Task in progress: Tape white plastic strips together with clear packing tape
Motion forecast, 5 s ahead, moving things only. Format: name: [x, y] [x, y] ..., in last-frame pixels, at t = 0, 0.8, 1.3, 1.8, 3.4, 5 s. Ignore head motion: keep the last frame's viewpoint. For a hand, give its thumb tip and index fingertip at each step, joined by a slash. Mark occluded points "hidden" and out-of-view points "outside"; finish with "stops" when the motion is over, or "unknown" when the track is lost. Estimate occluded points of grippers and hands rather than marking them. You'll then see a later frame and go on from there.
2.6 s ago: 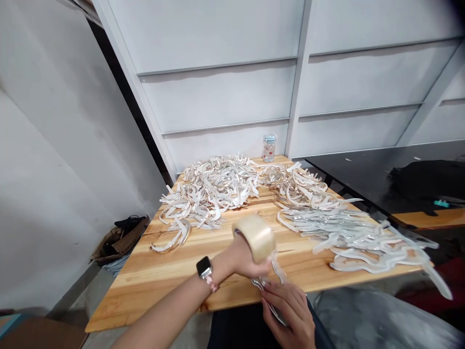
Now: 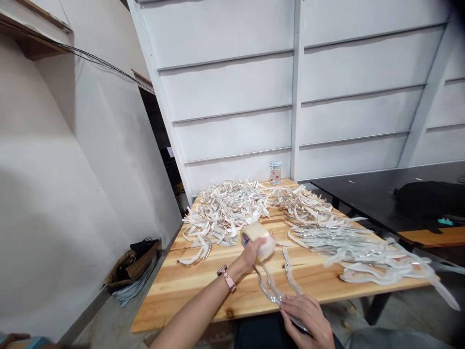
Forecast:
roll of clear packing tape: hidden [266, 250] [269, 252] [259, 244] [248, 235] hidden

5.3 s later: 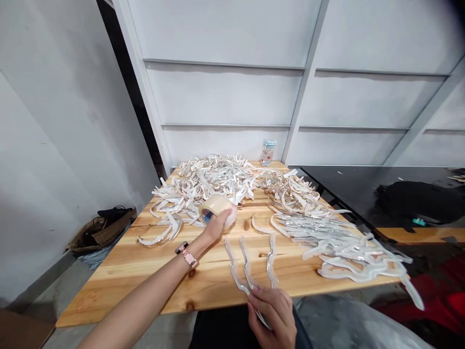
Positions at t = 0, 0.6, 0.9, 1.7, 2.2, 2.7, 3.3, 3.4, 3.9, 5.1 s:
roll of clear packing tape: [217, 211] [236, 226] [223, 216] [221, 212] [218, 217] [221, 219] [219, 212] [211, 210] hidden [248, 246]
bunch of wavy white plastic strips: [255, 286] [258, 287] [257, 286] [256, 287] [268, 286] [267, 287] [258, 291] [258, 291] [258, 291] [264, 309]
left hand: [233, 211]/[240, 213] [250, 244]/[250, 234] [243, 224]/[247, 221] [235, 211]/[238, 210] [231, 212]/[233, 209] [236, 215]/[237, 211] [229, 209]/[235, 208] [222, 204]/[227, 202] unknown
right hand: [256, 300]/[250, 302] [257, 300]/[249, 303] [256, 299]/[249, 302] [256, 300]/[250, 305] [271, 303]/[264, 302] [266, 301]/[265, 280] [255, 255]/[249, 253] [242, 237]/[239, 232] [295, 292]/[299, 302] [264, 309]/[256, 334]

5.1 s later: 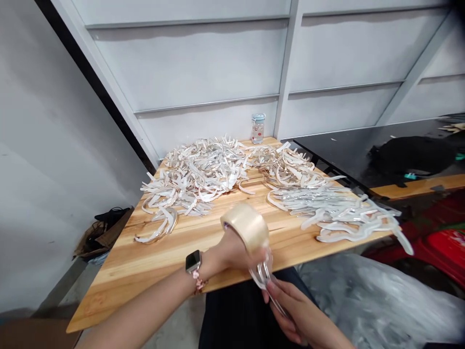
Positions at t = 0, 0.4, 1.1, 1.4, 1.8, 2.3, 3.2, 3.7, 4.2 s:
roll of clear packing tape: [246, 227] [255, 228] [235, 210] [233, 209] [230, 208] [221, 204] [231, 209] stops
bunch of wavy white plastic strips: [267, 280] [266, 288] [268, 276] [279, 288] [290, 271] [287, 239] [256, 234] stops
left hand: [264, 242]/[264, 240] [267, 253]/[266, 245] [249, 214]/[256, 214] unknown
right hand: [267, 281]/[261, 302] [267, 282]/[266, 305] [269, 281]/[267, 303] [274, 279]/[270, 299] [289, 273]/[282, 295] [308, 246]/[300, 251] [313, 306]/[314, 317] unknown

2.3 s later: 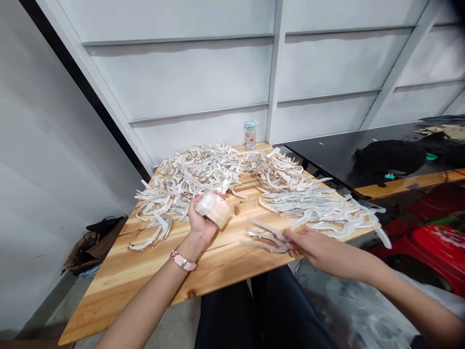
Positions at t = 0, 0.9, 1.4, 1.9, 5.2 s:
roll of clear packing tape: [214, 209] [223, 214] [224, 216] [226, 215] [243, 251]
bunch of wavy white plastic strips: [276, 240] [246, 237] [246, 237] [246, 237] [271, 284]
left hand: [203, 195]/[215, 193] [219, 200]/[231, 199] [224, 204]/[235, 203] [245, 231]/[247, 226] [265, 269]/[259, 254]
right hand: [297, 246]/[290, 252] [302, 304]/[303, 315] unknown

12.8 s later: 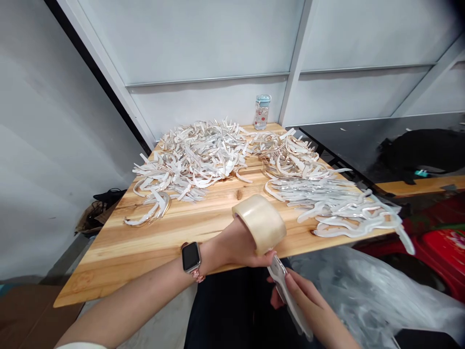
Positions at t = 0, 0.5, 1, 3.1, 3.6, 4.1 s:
roll of clear packing tape: [259, 224] [229, 200] [248, 208] [237, 199] [240, 197] [242, 195]
bunch of wavy white plastic strips: [286, 290] [268, 263] [272, 262] hidden hidden hidden
left hand: [274, 258]/[271, 253] [239, 191]/[250, 192] [270, 230]/[272, 225] [251, 196]/[256, 197] unknown
right hand: [286, 269]/[272, 287] [272, 271]/[265, 286] [273, 267]/[265, 282] unknown

